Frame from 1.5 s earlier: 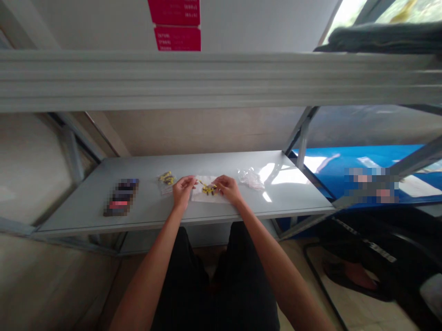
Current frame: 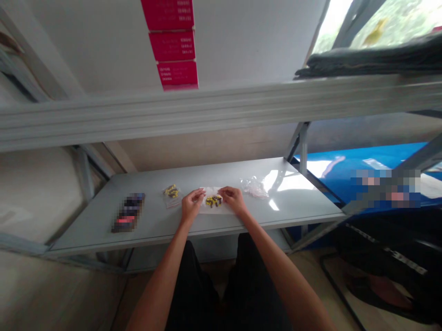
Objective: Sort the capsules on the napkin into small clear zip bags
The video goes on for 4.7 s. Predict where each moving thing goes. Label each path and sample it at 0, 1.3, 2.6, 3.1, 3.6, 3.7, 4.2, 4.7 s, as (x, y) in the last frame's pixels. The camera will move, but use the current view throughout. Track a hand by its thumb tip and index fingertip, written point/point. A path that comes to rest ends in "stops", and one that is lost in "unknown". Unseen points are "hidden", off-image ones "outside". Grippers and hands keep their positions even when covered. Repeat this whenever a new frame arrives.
small clear zip bag of capsules: (212, 193) (255, 182) hidden hidden hidden hidden hidden hidden
small clear zip bag of capsules: hidden hidden (170, 193) (170, 195) (191, 202) (191, 202) (202, 200) (194, 203)
left hand: (203, 195)/(204, 190) (192, 196)/(195, 194) (164, 194)/(164, 193) (167, 197)/(168, 197) (195, 199)/(191, 196) (197, 201)/(192, 199) (198, 204)/(199, 200) (197, 202)/(196, 201)
right hand: (220, 193)/(219, 194) (253, 187)/(251, 187) (244, 191)/(238, 194) (242, 192)/(237, 196) (226, 198)/(221, 199) (213, 202)/(211, 204) (215, 186)/(213, 192) (197, 197)/(199, 203)

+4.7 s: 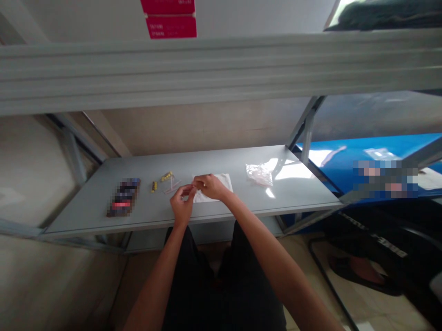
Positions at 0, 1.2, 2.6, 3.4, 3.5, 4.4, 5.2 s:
small clear zip bag of capsules: (191, 189) (188, 178) (206, 183) (209, 181) (210, 180) (252, 171) hidden
small clear zip bag of capsules: (157, 187) (157, 187) (157, 187) (157, 187) (157, 187) (157, 187) (168, 187)
left hand: (195, 188)/(194, 187) (186, 180)/(184, 175) (197, 178)/(196, 174) (206, 184)/(205, 180) (206, 185)/(205, 179) (185, 186)/(189, 182) (172, 185)/(166, 178)
right hand: (195, 183)/(197, 189) (196, 174)/(200, 171) (216, 181)/(217, 183) (217, 181)/(217, 182) (217, 180)/(217, 182) (248, 173)/(245, 175) (230, 181)/(226, 180)

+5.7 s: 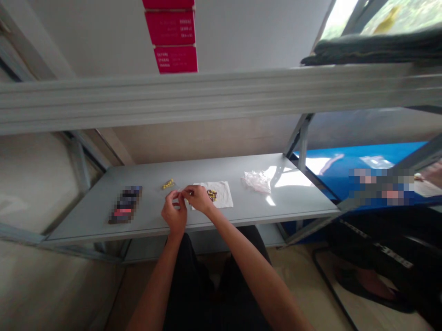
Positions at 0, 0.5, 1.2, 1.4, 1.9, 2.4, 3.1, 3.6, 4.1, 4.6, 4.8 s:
small clear zip bag of capsules: (180, 197) (185, 197) (193, 188) (199, 185) (200, 179) (198, 179) (201, 178) (202, 180) (204, 182) stops
left hand: (181, 195)/(177, 191) (188, 196)/(188, 195) (192, 192)/(193, 193) (201, 188)/(200, 188) (196, 178)/(194, 173) (197, 178)/(198, 176) (196, 178)/(196, 176) (197, 178)/(197, 175) (199, 180)/(199, 180) stops
right hand: (184, 193)/(182, 196) (190, 193)/(188, 197) (201, 189)/(199, 187) (205, 184)/(198, 176) (206, 177)/(202, 176) (203, 176)/(201, 179) (212, 182)/(212, 184) stops

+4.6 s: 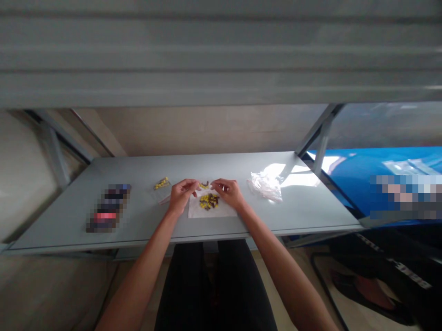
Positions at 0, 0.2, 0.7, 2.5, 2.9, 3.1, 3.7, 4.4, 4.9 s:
small clear zip bag of capsules: (204, 186) (204, 186) (206, 189) (275, 175) hidden hidden hidden hidden hidden
small clear zip bag of capsules: (162, 187) (162, 187) (162, 187) (162, 187) (161, 189) (164, 190) (156, 181) (183, 177) (185, 180)
left hand: (199, 184)/(198, 184) (199, 184)/(198, 184) (202, 185)/(202, 185) (183, 187)/(186, 181) (180, 191)/(183, 180) (180, 190)/(184, 179) (151, 175)/(152, 180) (185, 174)/(183, 172) (189, 176)/(185, 177)
right hand: (213, 185)/(210, 187) (213, 186)/(210, 187) (214, 185)/(211, 187) (281, 171)/(284, 182) (239, 171)/(241, 181) (234, 174)/(236, 186) (236, 174)/(237, 185) (233, 174)/(236, 186) (189, 179)/(188, 174)

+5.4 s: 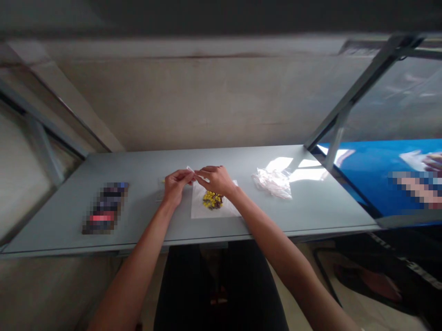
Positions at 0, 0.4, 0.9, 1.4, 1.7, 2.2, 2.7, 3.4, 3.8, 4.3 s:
small clear zip bag of capsules: (194, 174) (196, 181) (199, 219) (194, 237) (211, 234) (202, 200) (210, 182) (212, 189) (232, 166) (270, 178)
left hand: (194, 174)/(192, 173) (198, 179)/(198, 183) (198, 222)/(201, 227) (199, 251)/(201, 261) (204, 236)/(201, 248) (185, 201)/(182, 188) (202, 179)/(201, 176) (201, 180)/(201, 179) (200, 181)/(201, 181) (192, 180)/(194, 179)
right hand: (195, 176)/(194, 175) (198, 182)/(201, 184) (203, 223)/(202, 227) (207, 251)/(205, 257) (221, 232)/(218, 235) (214, 195)/(200, 191) (224, 183)/(217, 179) (221, 188)/(219, 188) (238, 173)/(235, 176) (261, 173)/(267, 173)

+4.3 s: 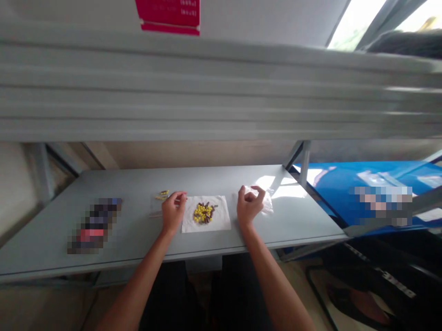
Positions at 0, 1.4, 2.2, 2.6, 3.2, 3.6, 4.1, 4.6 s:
small clear zip bag of capsules: (162, 198) (162, 198) (156, 197) (145, 184) (178, 199) stops
left hand: (184, 194)/(186, 194) (164, 212)/(164, 214) (157, 200)/(154, 200) (142, 183)/(142, 182) (180, 197)/(179, 196) (185, 197)/(185, 199) stops
right hand: (244, 187)/(249, 187) (238, 193)/(234, 195) (237, 194)/(232, 196) (234, 195)/(229, 197) (188, 197)/(178, 194) (185, 195)/(180, 196) (188, 194)/(184, 192) (187, 198)/(183, 197)

